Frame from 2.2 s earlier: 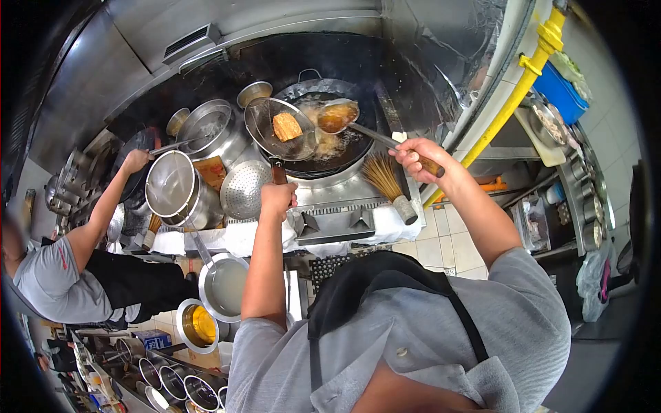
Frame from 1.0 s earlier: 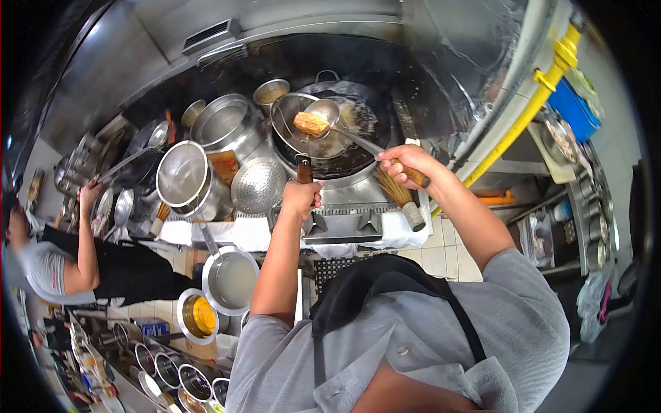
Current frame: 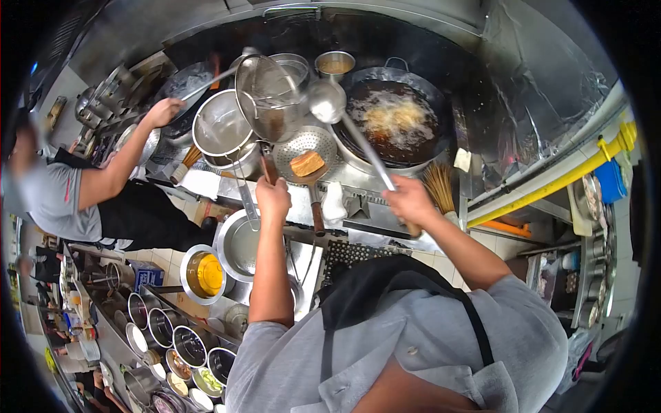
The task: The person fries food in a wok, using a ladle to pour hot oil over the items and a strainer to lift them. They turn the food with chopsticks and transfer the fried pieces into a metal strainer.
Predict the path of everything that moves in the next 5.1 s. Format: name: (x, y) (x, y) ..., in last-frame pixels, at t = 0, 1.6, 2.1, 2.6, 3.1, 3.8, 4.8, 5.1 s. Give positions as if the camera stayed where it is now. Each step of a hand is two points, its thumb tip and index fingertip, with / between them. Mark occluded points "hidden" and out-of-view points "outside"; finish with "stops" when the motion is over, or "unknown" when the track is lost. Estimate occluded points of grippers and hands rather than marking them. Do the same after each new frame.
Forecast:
mesh strainer with wooden handle: (268, 99) (386, 121) (391, 117) (391, 117) (391, 117) (391, 117) (368, 113) (372, 114)
long metal ladle: (326, 101) (397, 94) (407, 75) (300, 106) (293, 129) stops
fine mesh skimmer with wire handle: (222, 124) (222, 124) (222, 124) (222, 124) (222, 124) (454, 84) (423, 108) (428, 91)
left hand: (280, 177)/(276, 179) (375, 154)/(368, 150) (410, 267)/(409, 254) (360, 273)/(359, 274) (266, 285)/(272, 274) (374, 146)/(374, 155) (357, 157)/(356, 166) (359, 157)/(358, 163)
right hand: (385, 194)/(384, 181) (454, 186)/(456, 175) (457, 166)/(458, 151) (327, 171)/(327, 154) (245, 196)/(249, 202) (465, 164)/(464, 162) (451, 181)/(448, 184) (456, 172)/(457, 165)

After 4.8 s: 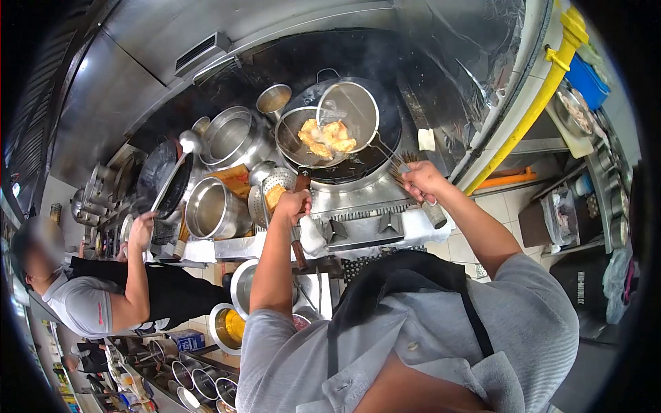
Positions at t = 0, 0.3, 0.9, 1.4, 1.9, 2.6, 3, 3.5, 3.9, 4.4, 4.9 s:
mesh strainer with wooden handle: (313, 137) (316, 137) (328, 134) (339, 131) stops
fine mesh skimmer with wire handle: (348, 117) (350, 96) (346, 135) stops
left hand: (308, 189)/(309, 198) (309, 188)/(309, 195) (312, 181)/(315, 185) (289, 185)/(287, 188) (325, 259)/(320, 252) outside outside outside outside outside outside
right hand: (402, 176)/(400, 180) (407, 163)/(407, 155) (393, 168)/(396, 174) (565, 52)/(555, 52) unknown

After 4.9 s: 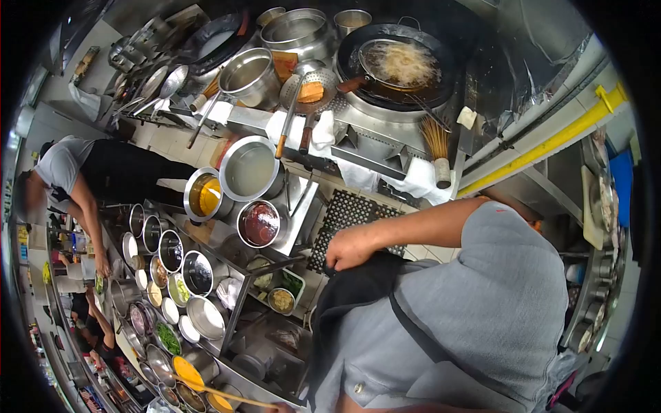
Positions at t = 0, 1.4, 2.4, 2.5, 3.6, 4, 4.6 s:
mesh strainer with wooden handle: (397, 64) (390, 57) (381, 61) stops
long wooden chopsticks: (225, 395) (448, 35) (393, 39) (390, 36) stops
left hand: (277, 398)/(284, 403) (355, 77)/(351, 78) (339, 95)/(336, 97) stops
right hand: (339, 268)/(336, 266) (487, 76)/(490, 76) (428, 37)/(437, 40) (424, 33)/(433, 34) (424, 27)/(432, 27) stops

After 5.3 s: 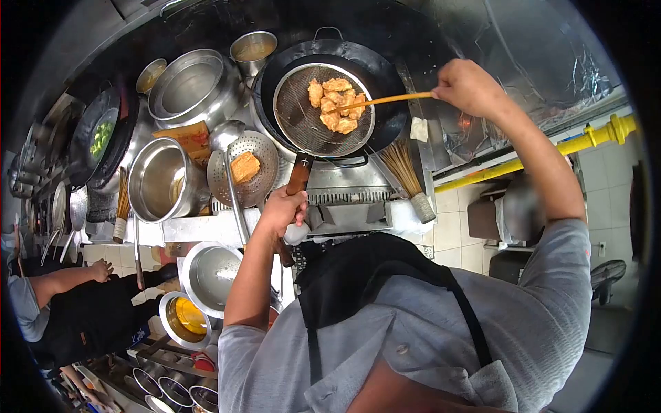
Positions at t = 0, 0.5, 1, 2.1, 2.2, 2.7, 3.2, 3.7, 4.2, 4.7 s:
mesh strainer with wooden handle: (323, 110) (327, 110) (323, 110) (315, 111) (315, 110) (315, 111) (310, 108) (315, 105) (308, 106) (304, 105)
long wooden chopsticks: (384, 100) (404, 109) (388, 99) (354, 82) (351, 82) (349, 83) (355, 87) (412, 118) stops
fried chicken piece: (315, 92) (316, 93) (314, 92) (309, 93) (309, 93) (308, 92) (303, 92) (354, 132) stops
right hand: (439, 91)/(448, 89) (463, 108)/(474, 115) (450, 93)/(461, 94) (404, 72)/(413, 67) (401, 73)/(411, 68) (402, 75)/(408, 71) (408, 89)/(419, 91) (462, 110)/(473, 108) (457, 105)/(464, 102) (458, 105)/(464, 102)

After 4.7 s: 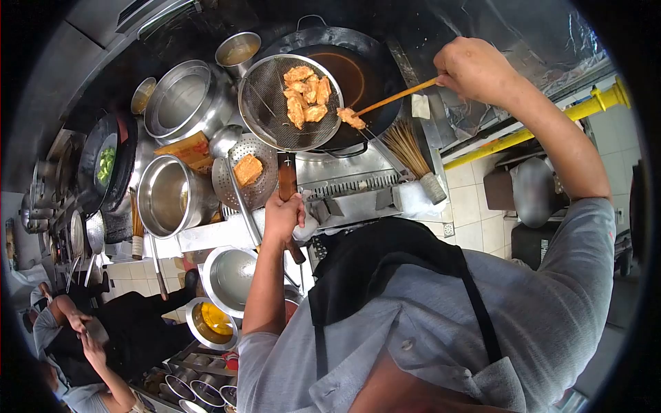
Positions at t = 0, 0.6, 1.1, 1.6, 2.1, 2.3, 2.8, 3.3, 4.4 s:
mesh strainer with wooden handle: (290, 102) (299, 97) (305, 94) (314, 92) (358, 81) (363, 80) (339, 91) (305, 108) (291, 116)
long wooden chopsticks: (396, 97) (392, 100) (396, 110) (419, 113) (425, 118) (439, 123) (483, 105) (402, 96) (368, 95)
fried chicken piece: (351, 118) (353, 119) (357, 117) (374, 108) (378, 99) (381, 101) (370, 103) stops
fried chicken piece: hidden hidden hidden hidden hidden hidden hidden (342, 98) (327, 104)
left hand: (300, 193)/(297, 197) (304, 194)/(301, 194) (310, 192)/(308, 194) (317, 189)/(315, 191) (343, 179)/(340, 181) (346, 175)/(342, 176) (331, 185)/(329, 189) (305, 207)/(303, 209) (301, 209)/(299, 213)
right hand: (447, 79)/(453, 75) (430, 84)/(436, 79) (427, 108)/(433, 106) (461, 120)/(465, 121) (452, 136)/(449, 136) (473, 145)/(468, 143) (534, 140)/(530, 134) (458, 99)/(465, 101) (429, 84)/(434, 83)

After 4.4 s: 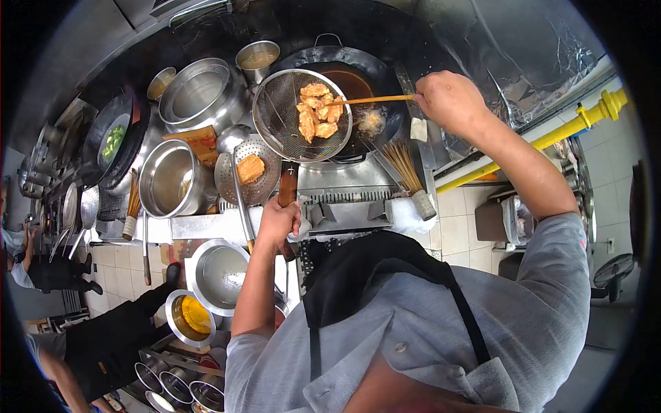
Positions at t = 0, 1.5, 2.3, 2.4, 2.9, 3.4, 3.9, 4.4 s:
mesh strainer with wooden handle: (302, 116) (329, 103) (333, 101) (333, 104) (330, 91) (351, 98) (342, 100) (329, 107)
long wooden chopsticks: (372, 100) (418, 108) (402, 111) (402, 115) (418, 124) (428, 129) (447, 105) (422, 110)
fried chicken piece: (335, 109) (383, 119) (378, 119) (379, 117) (386, 117) (395, 126) (384, 109) (384, 109)
fried chicken piece: hidden (375, 106) (375, 107) (374, 107) (371, 91) (387, 110) (377, 113) (373, 122)
left hand: (298, 203)/(296, 207) (316, 182)/(313, 185) (317, 187)/(313, 189) (318, 189)/(315, 191) (315, 179)/(313, 182) (328, 184)/(325, 185) (323, 184)/(320, 185) (310, 195)/(306, 196)
right hand: (424, 95)/(429, 95) (455, 102)/(453, 100) (429, 105)/(432, 106) (433, 114)/(434, 116) (450, 134)/(448, 135) (462, 138)/(460, 138) (498, 118)/(497, 117) (473, 103)/(475, 104)

